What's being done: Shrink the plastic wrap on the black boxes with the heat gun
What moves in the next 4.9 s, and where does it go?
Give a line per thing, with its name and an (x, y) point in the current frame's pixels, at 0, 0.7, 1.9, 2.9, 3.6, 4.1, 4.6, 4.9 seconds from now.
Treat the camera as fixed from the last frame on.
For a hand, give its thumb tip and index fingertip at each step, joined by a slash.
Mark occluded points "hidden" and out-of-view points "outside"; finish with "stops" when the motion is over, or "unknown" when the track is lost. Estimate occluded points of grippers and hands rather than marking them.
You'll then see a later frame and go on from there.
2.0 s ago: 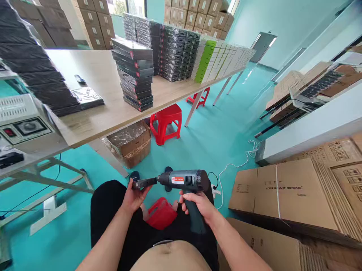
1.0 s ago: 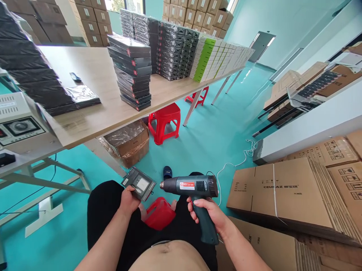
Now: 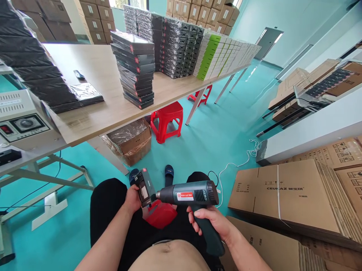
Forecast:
dark teal heat gun: (195, 196) (194, 183) (189, 187) (216, 191) (186, 180) (189, 178) (176, 176) (180, 173)
plastic-wrapped black box: (145, 187) (150, 196) (146, 193) hidden (147, 200) (148, 197) stops
left hand: (140, 188)/(143, 185) (147, 192)/(146, 190) (142, 190)/(142, 186) unknown
right hand: (193, 211)/(187, 209) (193, 194)/(187, 193) (191, 203)/(184, 200) (215, 206)/(203, 202) (187, 193)/(180, 192) (187, 188)/(181, 188) (175, 189)/(171, 189) (177, 186)/(174, 185)

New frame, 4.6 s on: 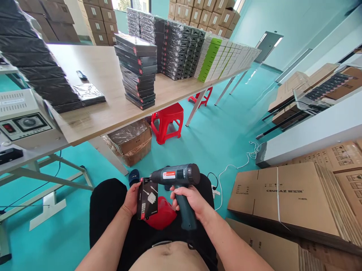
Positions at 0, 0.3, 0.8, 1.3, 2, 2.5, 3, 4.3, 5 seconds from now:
dark teal heat gun: (178, 177) (181, 174) (177, 177) (189, 183) (187, 187) (186, 182) (196, 182) (177, 186) (190, 182)
plastic-wrapped black box: (148, 199) (147, 197) (147, 197) (145, 188) (145, 189) (153, 186) (153, 185) (150, 188) (153, 186)
left hand: (143, 184)/(149, 183) (143, 182)/(151, 183) (142, 180)/(152, 182) (137, 179)/(143, 180) (144, 183)/(144, 180) (147, 192)/(152, 183) (146, 192)/(151, 182) (149, 194)/(153, 186) (146, 191)/(149, 184)
right hand: (177, 190)/(173, 190) (179, 187)/(176, 186) (179, 192)/(174, 190) (189, 199)/(183, 197) (187, 204)/(181, 201) (182, 199)/(178, 198) (195, 192)/(190, 193) (177, 204)/(174, 204) (187, 196)/(183, 195)

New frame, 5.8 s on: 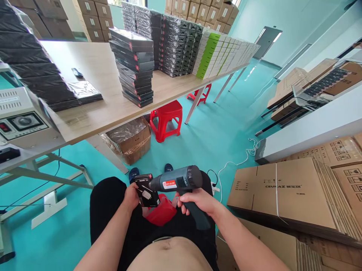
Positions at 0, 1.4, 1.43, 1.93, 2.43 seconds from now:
dark teal heat gun: (180, 182) (196, 179) (197, 179) (188, 188) (187, 174)
plastic-wrapped black box: hidden (140, 179) (140, 180) (139, 183) (142, 188)
right hand: (183, 199)/(178, 198) (194, 191)/(188, 189) (195, 192)/(189, 190) (187, 203)/(182, 201) (185, 188)/(181, 187)

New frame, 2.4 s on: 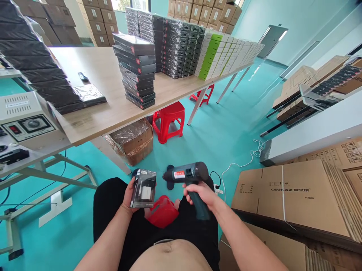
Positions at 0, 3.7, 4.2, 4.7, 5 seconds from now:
dark teal heat gun: (188, 175) hidden hidden (198, 178) (207, 183)
plastic-wrapped black box: (144, 189) (130, 33) stops
plastic-wrapped black box: (89, 95) (104, 107) (110, 122) (148, 181) (154, 185)
left hand: (138, 178)/(151, 177) (113, 120)/(107, 104) (110, 131)/(112, 118) (155, 183)/(153, 177) (160, 191)/(157, 184)

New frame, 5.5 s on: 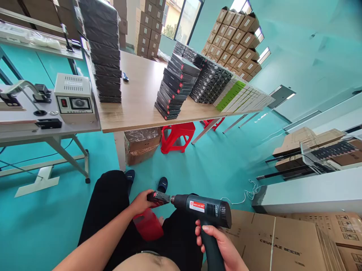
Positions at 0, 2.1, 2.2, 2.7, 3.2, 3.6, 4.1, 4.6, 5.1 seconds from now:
dark teal heat gun: (205, 212) (200, 217) (200, 217) (186, 218) (185, 190) (188, 193) (177, 199) (194, 204) (197, 197)
plastic-wrapped black box: (159, 198) (147, 190) (148, 191) (147, 194) (147, 198) (148, 191) (146, 188) (147, 188) (149, 195)
left hand: (159, 205)/(158, 198) (140, 179)/(151, 183) (144, 181)/(153, 186) unknown
right hand: (204, 225)/(197, 223) (203, 234)/(191, 232) (201, 234)/(190, 231) (188, 237)/(181, 234) (184, 202)/(179, 201) (186, 206)/(180, 205) (177, 215)/(172, 212) (194, 217)/(187, 214) (196, 207)/(189, 204)

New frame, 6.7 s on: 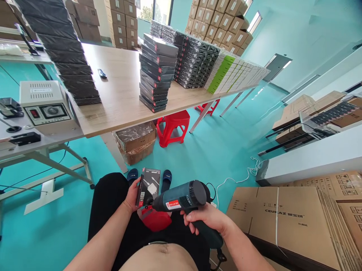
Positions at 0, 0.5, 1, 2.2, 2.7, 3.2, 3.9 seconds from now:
dark teal heat gun: (183, 199) (179, 180) (189, 172) (193, 188) (179, 194) (193, 185) (188, 185)
plastic-wrapped black box: (149, 188) (150, 192) (149, 188) (149, 181) (139, 180) (148, 180) (146, 179)
left hand: (143, 179)/(153, 180) (146, 180)/(154, 184) (144, 179)/(153, 183) (139, 176)/(142, 178) stops
right hand: (186, 212)/(181, 210) (178, 199)/(174, 197) (187, 185)/(183, 183) (188, 204)/(183, 201) (181, 210)/(175, 208) (187, 197)/(182, 196) (185, 197)/(180, 195)

